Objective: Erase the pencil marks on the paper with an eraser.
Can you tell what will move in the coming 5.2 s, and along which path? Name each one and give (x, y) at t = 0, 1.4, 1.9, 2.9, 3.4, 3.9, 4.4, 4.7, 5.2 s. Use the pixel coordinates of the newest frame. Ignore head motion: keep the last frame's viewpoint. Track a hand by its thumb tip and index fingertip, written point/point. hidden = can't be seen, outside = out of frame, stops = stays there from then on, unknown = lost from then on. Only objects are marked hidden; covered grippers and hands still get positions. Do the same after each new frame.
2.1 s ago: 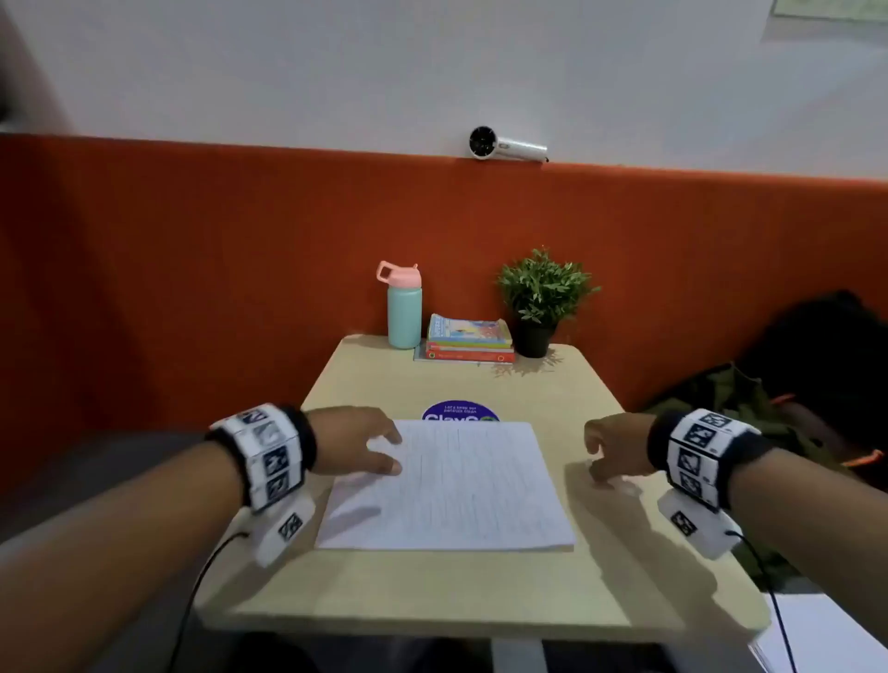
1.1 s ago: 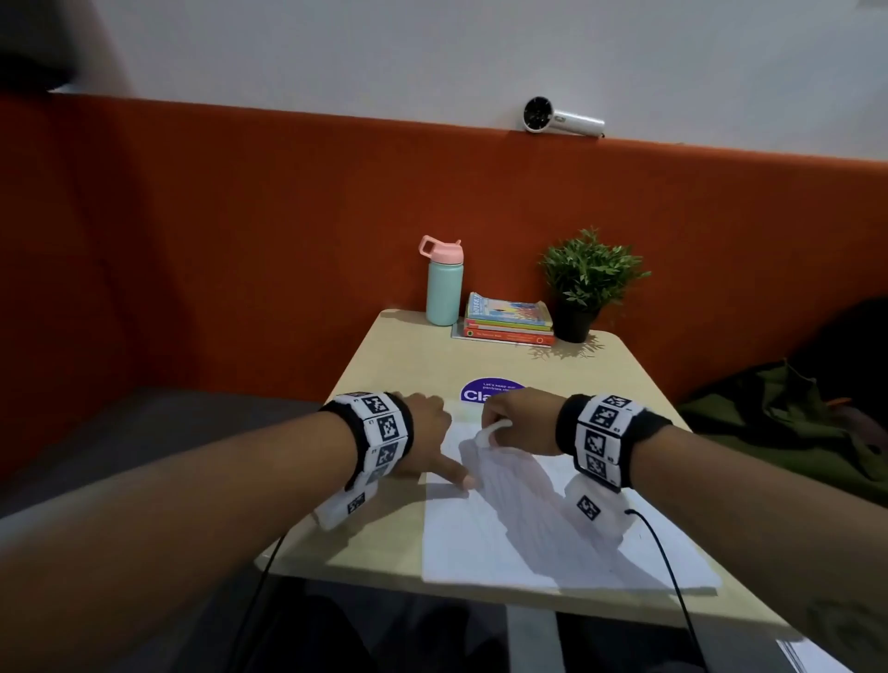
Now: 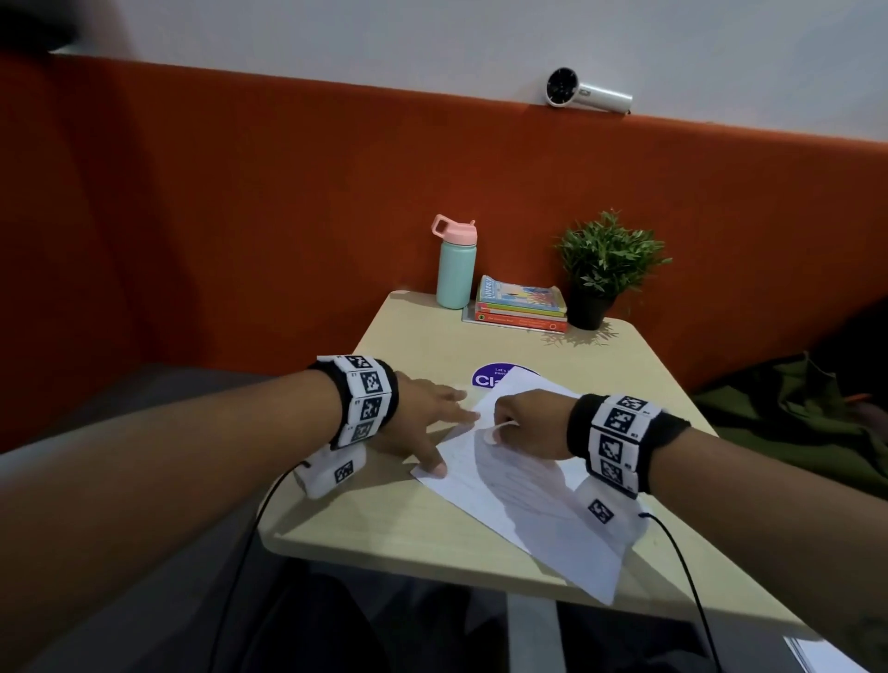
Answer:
small white eraser: (493, 434) (476, 431) (482, 430) (493, 429) (459, 480) (498, 435) (484, 493) (480, 495) (507, 427)
right hand: (495, 426)/(503, 430) (475, 422)/(501, 439) (462, 448)/(480, 459) (492, 425)/(508, 440) (467, 471)/(485, 483) (498, 433)/(517, 445) (492, 490)/(513, 503) (494, 492)/(515, 503) (505, 425)/(531, 438)

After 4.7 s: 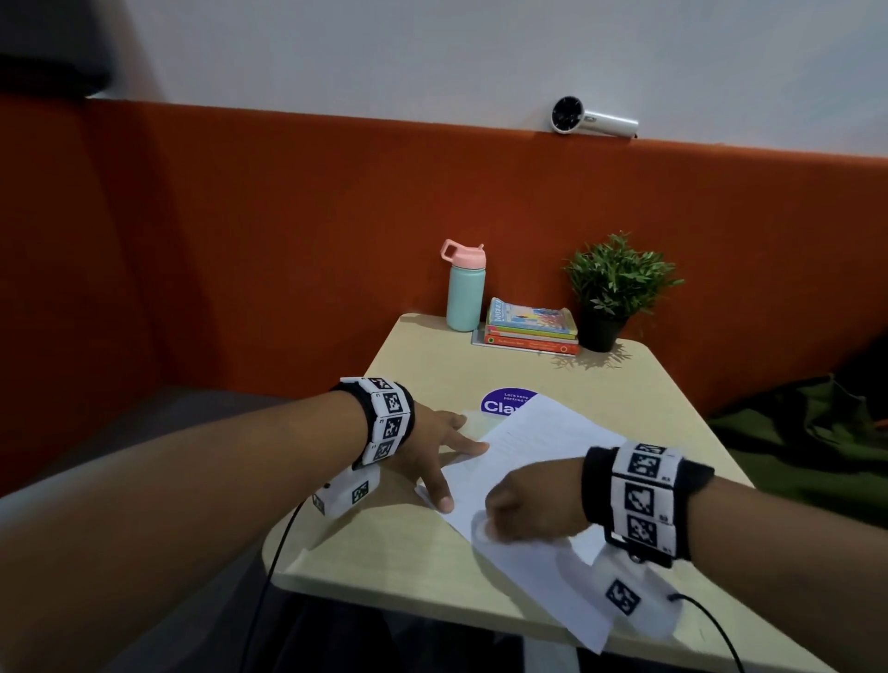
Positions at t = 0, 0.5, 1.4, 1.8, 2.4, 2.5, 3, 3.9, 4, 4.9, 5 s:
small white eraser: (487, 529) (516, 457) hidden hidden (503, 459) (472, 508) (501, 462) (485, 483) (485, 480) (477, 469) (457, 516)
left hand: (452, 506)/(482, 438) (453, 503)/(483, 437) (451, 504)/(484, 439) (452, 505)/(483, 439) (448, 511)/(486, 437) (448, 512)/(486, 437) (448, 512)/(486, 437) (439, 495)/(479, 435) (443, 491)/(477, 434) (433, 496)/(474, 437) (433, 497)/(474, 437)
right hand: (501, 525)/(524, 537) (513, 454)/(541, 468) (490, 502)/(505, 505) (507, 464)/(519, 470) (501, 452)/(522, 462) (479, 494)/(503, 502) (499, 456)/(523, 471) (485, 470)/(509, 487) (480, 469)/(509, 487) (481, 464)/(502, 477) (467, 503)/(492, 514)

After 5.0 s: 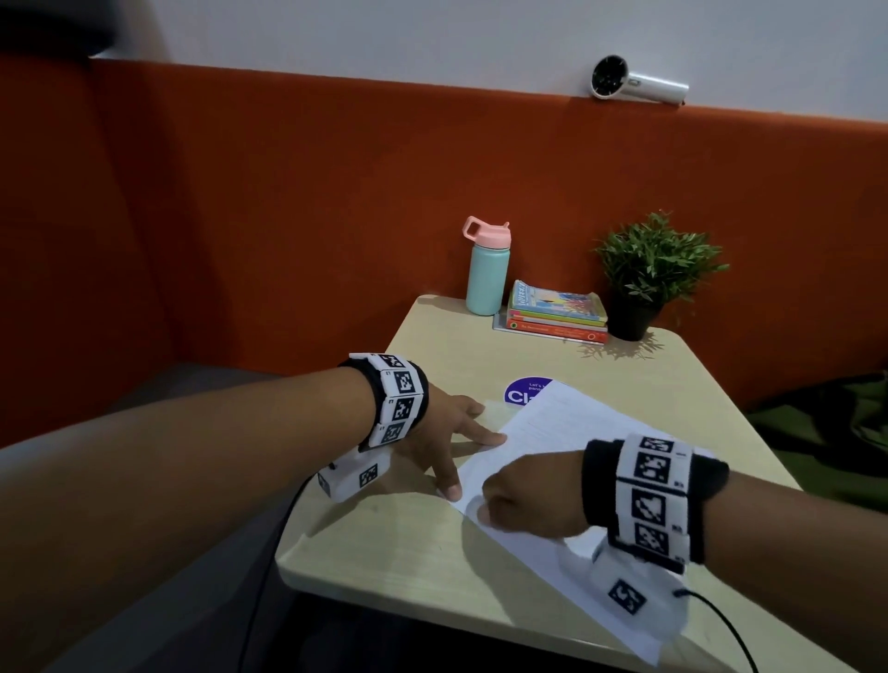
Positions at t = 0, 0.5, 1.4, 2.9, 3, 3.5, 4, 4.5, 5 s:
small white eraser: (481, 516) (515, 453) hidden (492, 478) (481, 511) (525, 453) (498, 518) (520, 517) (556, 456)
left hand: (455, 494)/(498, 429) (457, 494)/(500, 429) (454, 494)/(499, 431) (452, 496)/(499, 424) (453, 494)/(498, 423) (453, 494)/(499, 423) (455, 495)/(499, 422) (484, 509)/(522, 422) (484, 508)/(522, 421)
right hand: (493, 503)/(519, 515) (514, 448)/(537, 466) (495, 469)/(520, 485) (496, 468)/(522, 482) (487, 498)/(517, 513) (525, 446)/(545, 460) (504, 502)/(532, 518) (524, 503)/(551, 518) (554, 448)/(577, 465)

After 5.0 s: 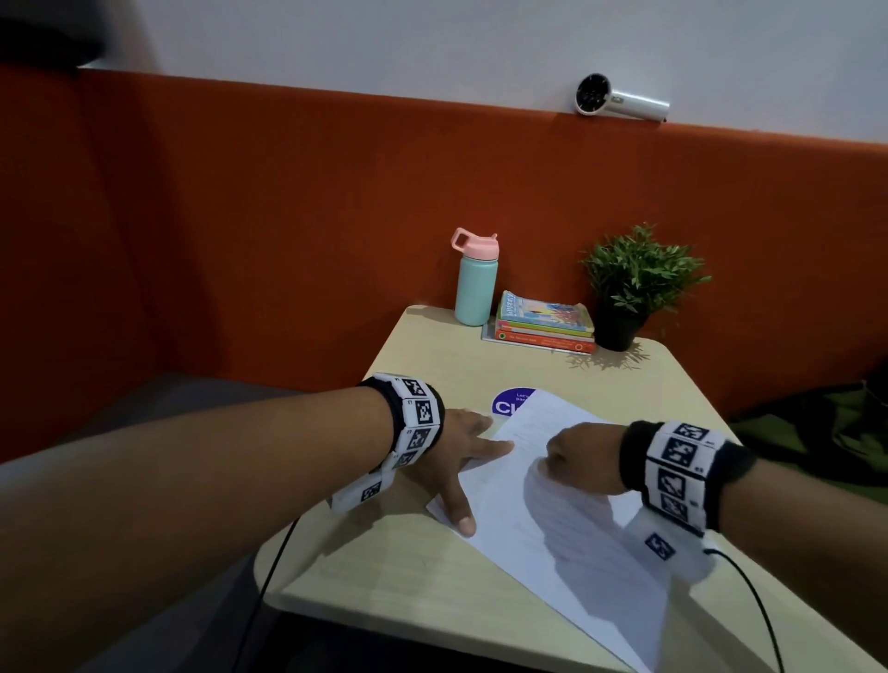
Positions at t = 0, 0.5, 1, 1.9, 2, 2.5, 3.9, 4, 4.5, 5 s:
white paper sheet with pencil marks: (570, 512) (567, 511) (545, 526) (529, 535) stops
small white eraser: (542, 468) (484, 514) (545, 475) (495, 482) (493, 479) (483, 466) hidden hidden hidden (526, 459)
left hand: (470, 522)/(509, 433) (468, 525)/(509, 434) (509, 503)/(513, 435) (503, 517)/(491, 429) (502, 517)/(490, 430) (500, 517)/(482, 423) stops
right hand: (540, 460)/(563, 477) (493, 501)/(518, 520) (545, 466)/(568, 482) (504, 477)/(524, 486) (520, 450)/(541, 457) (493, 457)/(517, 462) (523, 451)/(540, 457) (525, 453)/(542, 459) (525, 476)/(546, 483) (526, 452)/(557, 470)

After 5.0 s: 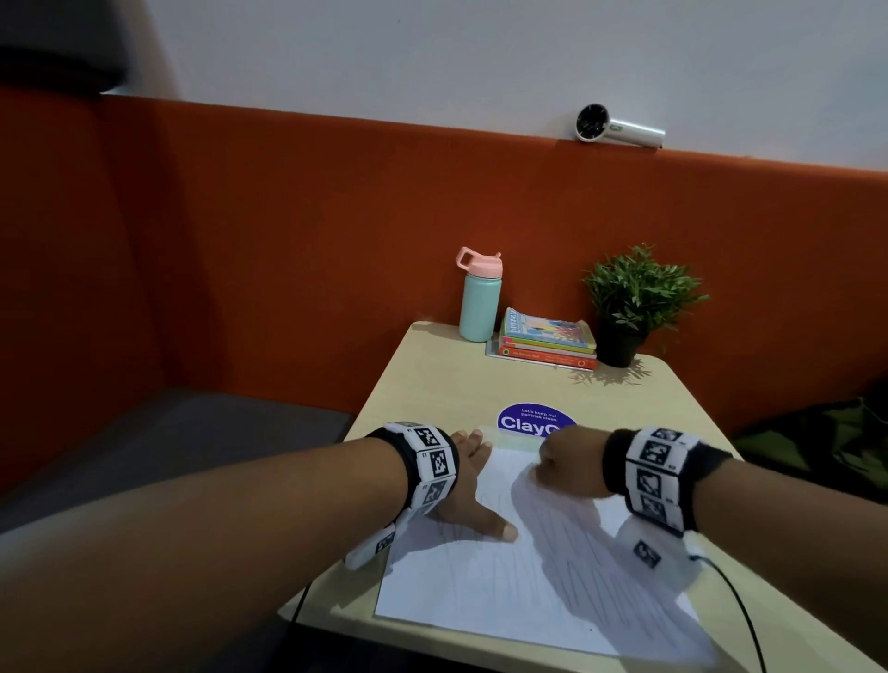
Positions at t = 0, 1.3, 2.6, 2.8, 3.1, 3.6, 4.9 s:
small white eraser: (533, 473) (520, 457) (520, 456) (486, 498) (554, 447) hidden hidden
left hand: (508, 530)/(486, 438) (507, 532)/(484, 438) (507, 531)/(483, 435) (509, 533)/(483, 434) (511, 530)/(482, 434) (530, 536)/(520, 449) (531, 542)/(527, 451)
right hand: (533, 467)/(563, 484) (521, 451)/(544, 472) (518, 453)/(544, 475) (490, 492)/(527, 512) (557, 441)/(576, 457) (553, 457)/(549, 465) (550, 459)/(541, 460)

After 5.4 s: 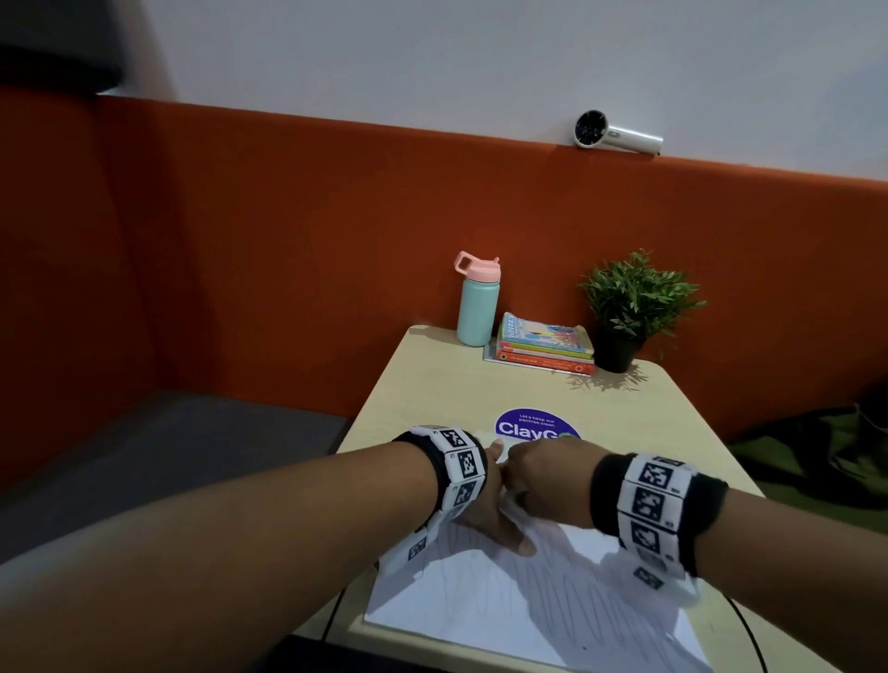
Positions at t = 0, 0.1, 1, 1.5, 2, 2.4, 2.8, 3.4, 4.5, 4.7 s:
small white eraser: hidden hidden hidden hidden hidden hidden hidden (564, 494) (569, 469) (569, 464)
left hand: (526, 549)/(526, 463) (528, 549)/(522, 458) (528, 549)/(522, 454) (526, 548)/(517, 451) (548, 550)/(531, 462) (541, 553)/(535, 464) stops
right hand: (520, 496)/(507, 495) (533, 469)/(524, 468) (526, 516)/(519, 517) (550, 482)/(551, 478) (561, 471)/(570, 473) (539, 479)/(555, 485) (538, 500)/(546, 505) (567, 487)/(583, 499) (538, 506)/(562, 519) (569, 456)/(588, 468)

